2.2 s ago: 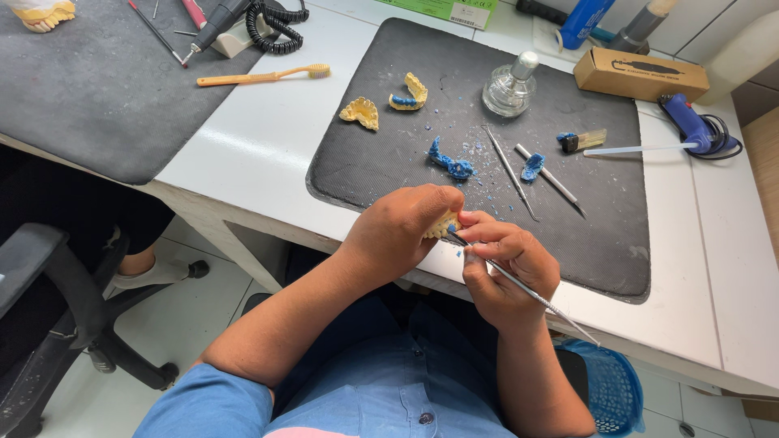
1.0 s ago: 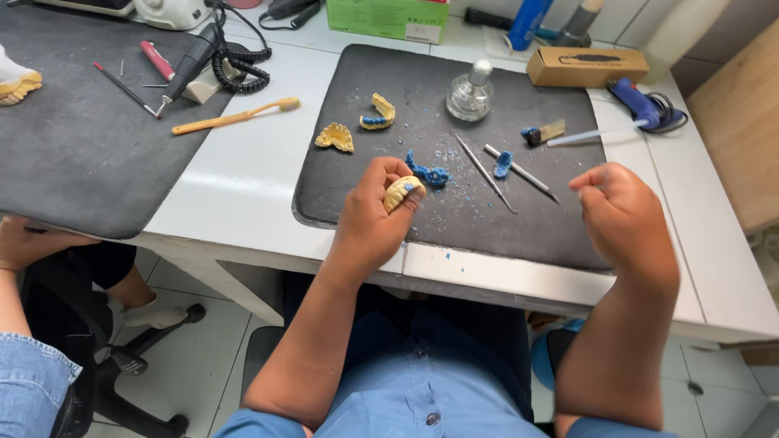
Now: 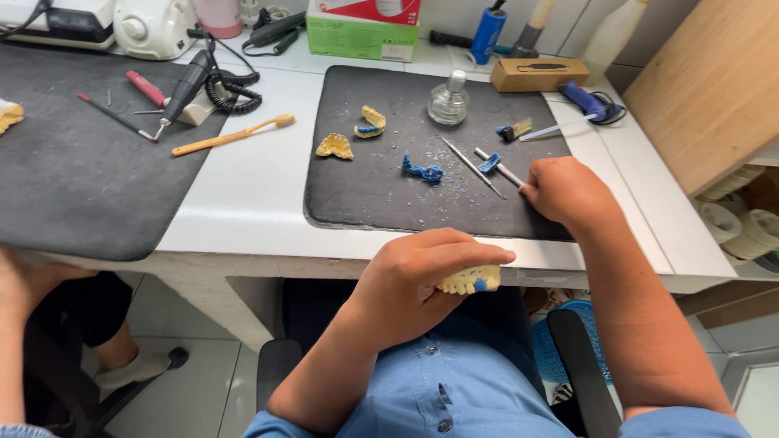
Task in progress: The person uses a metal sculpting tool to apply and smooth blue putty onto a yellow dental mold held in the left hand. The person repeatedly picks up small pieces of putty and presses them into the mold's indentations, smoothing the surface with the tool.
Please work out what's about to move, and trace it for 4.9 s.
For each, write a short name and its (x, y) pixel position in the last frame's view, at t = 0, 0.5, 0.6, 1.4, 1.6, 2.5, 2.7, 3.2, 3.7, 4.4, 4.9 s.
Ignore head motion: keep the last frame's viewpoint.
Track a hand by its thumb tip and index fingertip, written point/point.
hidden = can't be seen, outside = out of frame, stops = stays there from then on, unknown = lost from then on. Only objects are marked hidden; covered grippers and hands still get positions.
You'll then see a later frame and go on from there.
yellow dental mold with a blue tooth: (470, 280) (462, 286) (469, 285) (492, 307) stops
thick-handled metal carving knife: (510, 175) (553, 184) (597, 224) (594, 361) (581, 370) (545, 370) (546, 369) (546, 364) stops
small scoop-shaped blue putty piece: (489, 163) (487, 177) (493, 192) stops
left hand: (472, 292)/(512, 255) (463, 299)/(497, 264) (469, 297)/(501, 264) (474, 309)/(529, 279) (483, 306)/(529, 281) (493, 311)/(522, 280) (487, 309)/(519, 280) (485, 305)/(518, 279) (485, 300)/(517, 278) stops
right hand: (524, 192)/(536, 193) (570, 217)/(583, 227) (583, 230)/(586, 233) (571, 359)/(584, 333) (551, 366)/(572, 338) (510, 350)/(535, 343) (509, 347)/(535, 345) (510, 341)/(534, 343) stops

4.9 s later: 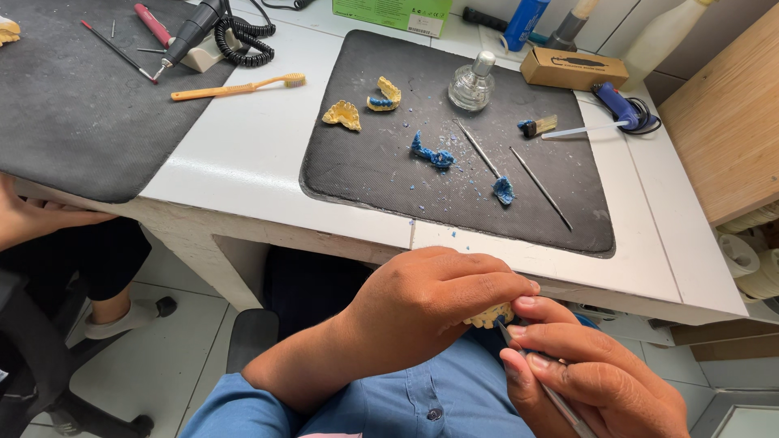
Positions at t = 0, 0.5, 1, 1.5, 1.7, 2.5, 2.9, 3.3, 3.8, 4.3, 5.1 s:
yellow dental mold with a blue tooth: (489, 316) (491, 317) (491, 317) (492, 314) (492, 313) (492, 302) (463, 224) (483, 242) (471, 210) (486, 251) (493, 272)
thick-handled metal carving knife: (554, 395) (552, 399) (556, 399) (556, 401) (557, 399) (658, 380) (564, 228) (572, 226) (575, 252) (575, 346) (562, 363)
left hand: (484, 306)/(526, 289) (485, 306)/(524, 290) (483, 315)/(527, 292) (490, 312)/(531, 286) (490, 314)/(532, 288) (488, 314)/(533, 276) (466, 234)/(505, 206) (474, 251)/(507, 233) (470, 223)/(492, 196) (486, 257)/(515, 228) (493, 275)/(519, 244)
right hand: (504, 358)/(531, 364) (506, 360)/(529, 366) (509, 361)/(538, 369) (508, 357)/(536, 370) (506, 357)/(535, 366) (578, 311)/(589, 319) (527, 205)/(531, 202) (533, 205)/(539, 206) (533, 221)/(540, 215) (513, 298)/(535, 294) (500, 312)/(526, 314)

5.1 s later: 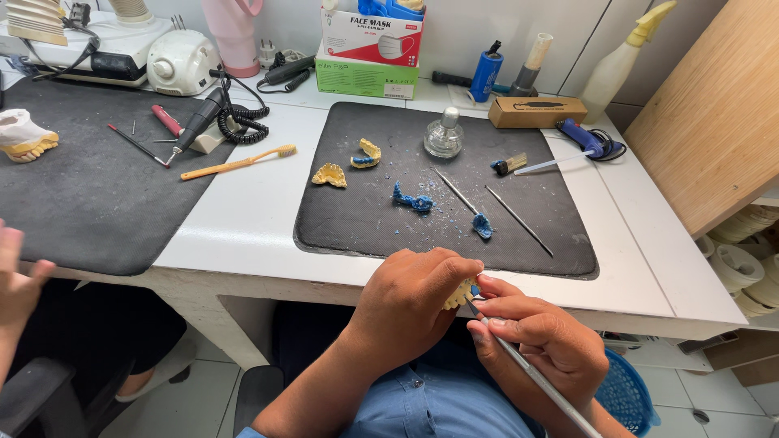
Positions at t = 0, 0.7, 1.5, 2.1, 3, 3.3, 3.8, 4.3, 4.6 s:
yellow dental mold with a blue tooth: (460, 293) (458, 315) (466, 330) (454, 303) (457, 313) (457, 313) (455, 320) (455, 325) (457, 327)
thick-handled metal carving knife: (529, 369) (571, 243) (547, 253) (576, 366) (515, 383) (525, 382) (527, 384) (528, 390) (527, 391)
left hand: (463, 296)/(476, 266) (487, 328)/(490, 303) (469, 342)/(509, 316) (446, 309)/(485, 275) (446, 327)/(488, 290) (468, 328)/(475, 290) (453, 330)/(470, 304) (459, 330)/(473, 308) (459, 331)/(470, 308)
right hand: (472, 329)/(492, 327) (532, 214)/(539, 215) (512, 232)/(518, 228) (529, 351)/(545, 338) (481, 366)/(499, 355) (495, 366)/(508, 359) (493, 368)/(503, 359) stops

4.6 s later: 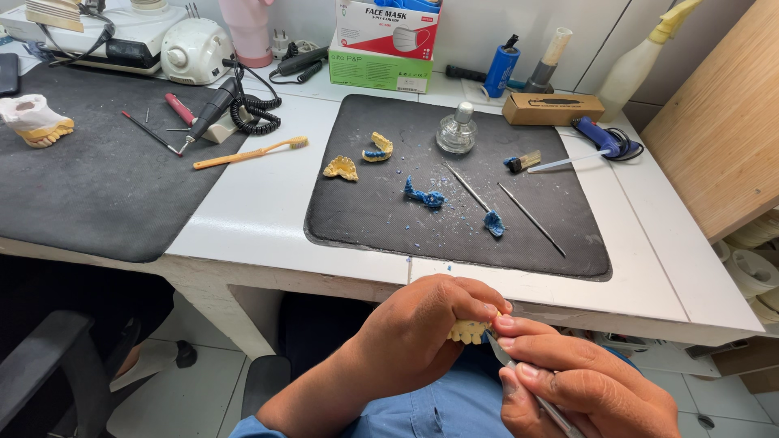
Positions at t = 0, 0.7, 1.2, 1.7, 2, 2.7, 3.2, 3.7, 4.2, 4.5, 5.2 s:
right hand: (501, 376)/(515, 367) (500, 375)/(515, 371) (497, 377)/(515, 370) (499, 376)/(514, 374) (493, 378)/(513, 375) (501, 374)/(517, 374) (501, 379)/(516, 379) (499, 374)/(516, 371) (498, 382)/(516, 379) stops

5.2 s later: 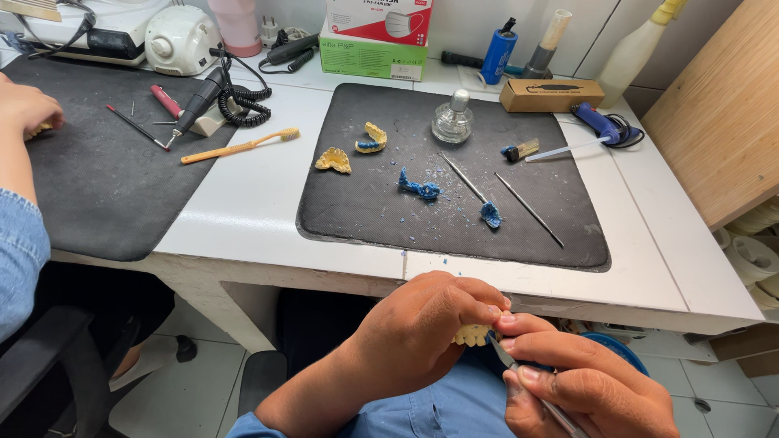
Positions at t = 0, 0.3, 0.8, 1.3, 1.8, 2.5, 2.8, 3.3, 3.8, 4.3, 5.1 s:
yellow dental mold with a blue tooth: (473, 335) (473, 335) (474, 333) (473, 335) (476, 334) (477, 335) (477, 335) (470, 328) (470, 317) (449, 234) (429, 215)
thick-handled metal carving knife: (543, 400) (542, 401) (538, 400) (545, 400) (542, 401) (541, 403) (544, 405) (545, 393) (538, 386) (529, 261) (493, 266)
left hand: (468, 334)/(489, 316) (468, 333)/(489, 315) (470, 333)/(489, 314) (469, 335)/(488, 313) (470, 333)/(491, 315) (467, 335)/(491, 315) (472, 335)/(494, 316) (468, 331)/(487, 309) (473, 320)/(484, 302) (451, 244)/(451, 222) (431, 217)/(436, 193)
right hand: (507, 373)/(521, 374) (506, 376)/(519, 375) (504, 379)/(517, 375) (507, 377)/(527, 379) (505, 381)/(521, 374) (505, 384)/(518, 378) (508, 384)/(518, 377) (510, 371)/(529, 371) (497, 355)/(520, 364) (492, 246)/(496, 242) (463, 237)/(448, 218)

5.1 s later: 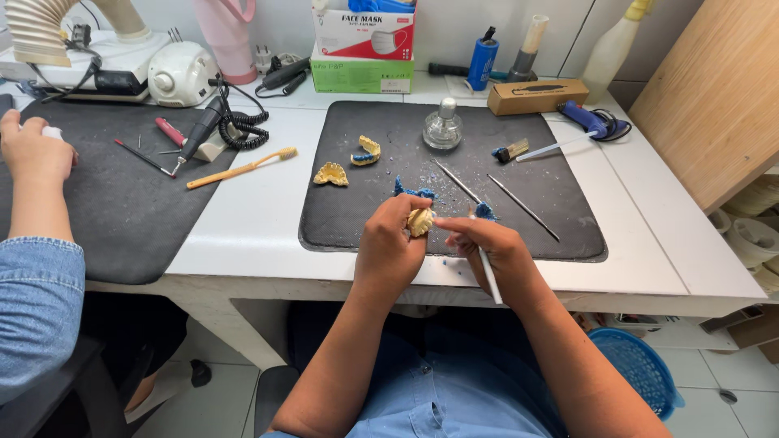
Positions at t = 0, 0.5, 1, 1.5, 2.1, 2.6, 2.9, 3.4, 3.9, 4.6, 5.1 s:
yellow dental mold with a blue tooth: (421, 221) (423, 220) (435, 230) (440, 234) (437, 227) (438, 230) (448, 260) (470, 323) stops
thick-handled metal carving knife: (487, 268) (521, 247) (520, 260) (517, 256) (507, 270) (496, 278) (543, 299) (558, 377) (557, 379) (532, 381) (534, 382)
left hand: (424, 223)/(426, 200) (434, 227)/(436, 208) (432, 238)/(443, 215) (448, 233)/(432, 222) (444, 229)/(442, 211) (444, 233)/(439, 219) (466, 258)/(459, 234) (481, 332)/(497, 289) (455, 332)/(491, 295) (463, 311)/(481, 286) (467, 315)/(482, 288)
right hand: (456, 241)/(440, 223) (506, 226)/(507, 204) (487, 235)/(496, 223) (481, 232)/(489, 225) (467, 248)/(476, 241) (456, 255)/(472, 253) (498, 271)/(509, 269) (520, 363)/(532, 343) (518, 360)/(519, 347) (498, 359)/(519, 366) (496, 354)/(524, 368)

